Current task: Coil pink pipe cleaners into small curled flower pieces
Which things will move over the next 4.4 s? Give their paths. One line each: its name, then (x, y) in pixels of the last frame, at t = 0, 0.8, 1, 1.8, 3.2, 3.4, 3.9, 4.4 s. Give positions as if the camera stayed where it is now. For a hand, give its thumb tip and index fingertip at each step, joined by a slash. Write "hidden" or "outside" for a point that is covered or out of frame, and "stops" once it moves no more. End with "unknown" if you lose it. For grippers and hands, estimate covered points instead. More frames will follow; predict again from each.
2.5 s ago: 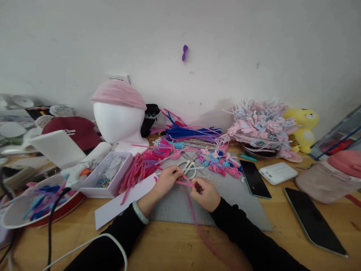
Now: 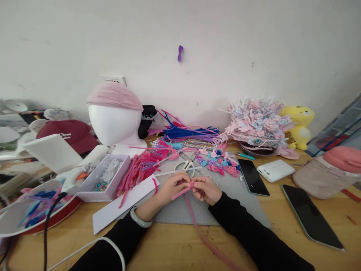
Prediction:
left hand: (191, 185)/(191, 186) (189, 181)/(186, 183) (190, 183)/(187, 187) (188, 178)/(189, 180) (188, 179)/(189, 182) (186, 178)/(189, 180) (187, 182)/(187, 185) (189, 178)/(189, 184)
right hand: (191, 184)/(191, 186) (191, 179)/(192, 181) (191, 181)/(193, 181) (189, 183)/(189, 181) (192, 181)/(186, 181) (193, 180)/(188, 180) (192, 182)/(190, 185) (193, 182)/(186, 181)

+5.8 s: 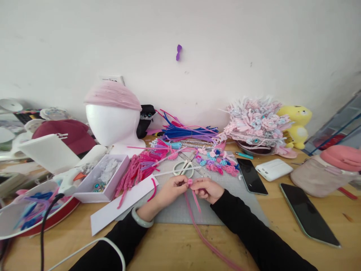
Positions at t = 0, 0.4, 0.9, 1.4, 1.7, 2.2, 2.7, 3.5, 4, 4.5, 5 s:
left hand: (189, 185)/(188, 190) (190, 190)/(190, 189) (190, 183)/(193, 176) (190, 180)/(191, 181) (190, 179)/(190, 180) (190, 180)/(190, 181) (186, 182)/(190, 183) (189, 181)/(190, 183) (189, 181)/(190, 179) (189, 179)/(190, 180) (187, 180)/(189, 182)
right hand: (192, 188)/(195, 189) (193, 189)/(192, 192) (191, 182)/(190, 186) (191, 181)/(191, 183) (193, 181)/(189, 184) (192, 180)/(189, 179) (191, 181)/(189, 178) (192, 182)/(191, 182) (193, 178)/(192, 177) (191, 181)/(192, 180) (191, 182)/(190, 186)

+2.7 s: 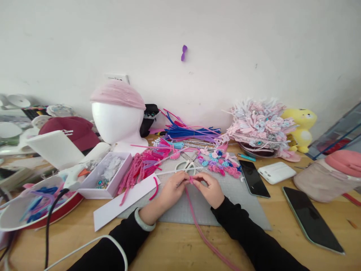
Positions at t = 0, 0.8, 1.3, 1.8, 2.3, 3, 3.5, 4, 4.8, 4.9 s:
right hand: (194, 181)/(191, 178) (195, 182)/(193, 182) (195, 178)/(194, 177) (193, 181)/(194, 180) (193, 182)/(192, 186) (194, 182)/(195, 186) (196, 183)/(194, 187) (193, 181)/(194, 184) (195, 177)/(195, 182) (195, 178)/(195, 181)

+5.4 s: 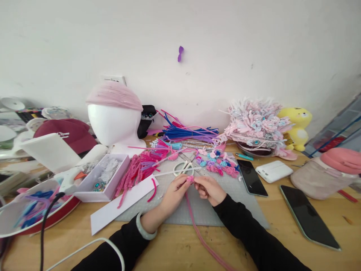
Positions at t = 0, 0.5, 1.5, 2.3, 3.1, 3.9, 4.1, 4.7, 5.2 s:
right hand: (194, 177)/(196, 185) (192, 179)/(195, 186) (192, 177)/(192, 179) (191, 181)/(190, 182) (191, 182)/(188, 180) (190, 180)/(190, 184) (190, 182)/(191, 184) (190, 181)/(190, 186) (192, 181)/(193, 184)

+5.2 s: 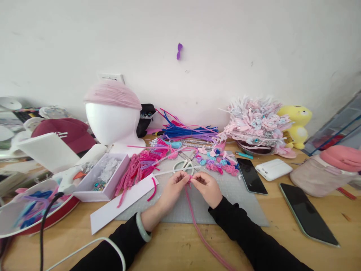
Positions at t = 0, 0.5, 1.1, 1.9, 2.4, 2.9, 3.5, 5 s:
left hand: (190, 176)/(189, 181) (190, 179)/(190, 180) (187, 175)/(188, 178) (192, 179)/(195, 180) (193, 181)/(196, 186) (190, 180)/(190, 178) (190, 178)/(183, 178) (190, 179)/(187, 178)
right hand: (191, 180)/(193, 183) (194, 174)/(194, 177) (196, 174)/(191, 173) (194, 176)/(192, 178) (197, 173)/(197, 169) (196, 175)/(198, 178) (197, 176)/(197, 179) (192, 177)/(193, 180)

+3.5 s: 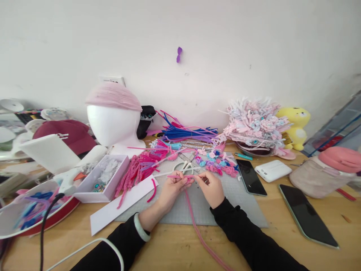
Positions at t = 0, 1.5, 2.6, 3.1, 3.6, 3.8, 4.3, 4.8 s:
left hand: (189, 179)/(183, 179) (190, 180)/(186, 179) (193, 184)/(189, 182) (191, 184)/(186, 177) (192, 187)/(187, 179) (192, 185)/(188, 181) (191, 182)/(187, 179) (192, 182)/(188, 179)
right hand: (197, 177)/(197, 180) (192, 178)/(192, 181) (194, 179)/(195, 177) (191, 183)/(189, 181) (193, 186)/(191, 188) (194, 185)/(192, 186) (192, 182)/(193, 182) (193, 183)/(190, 182)

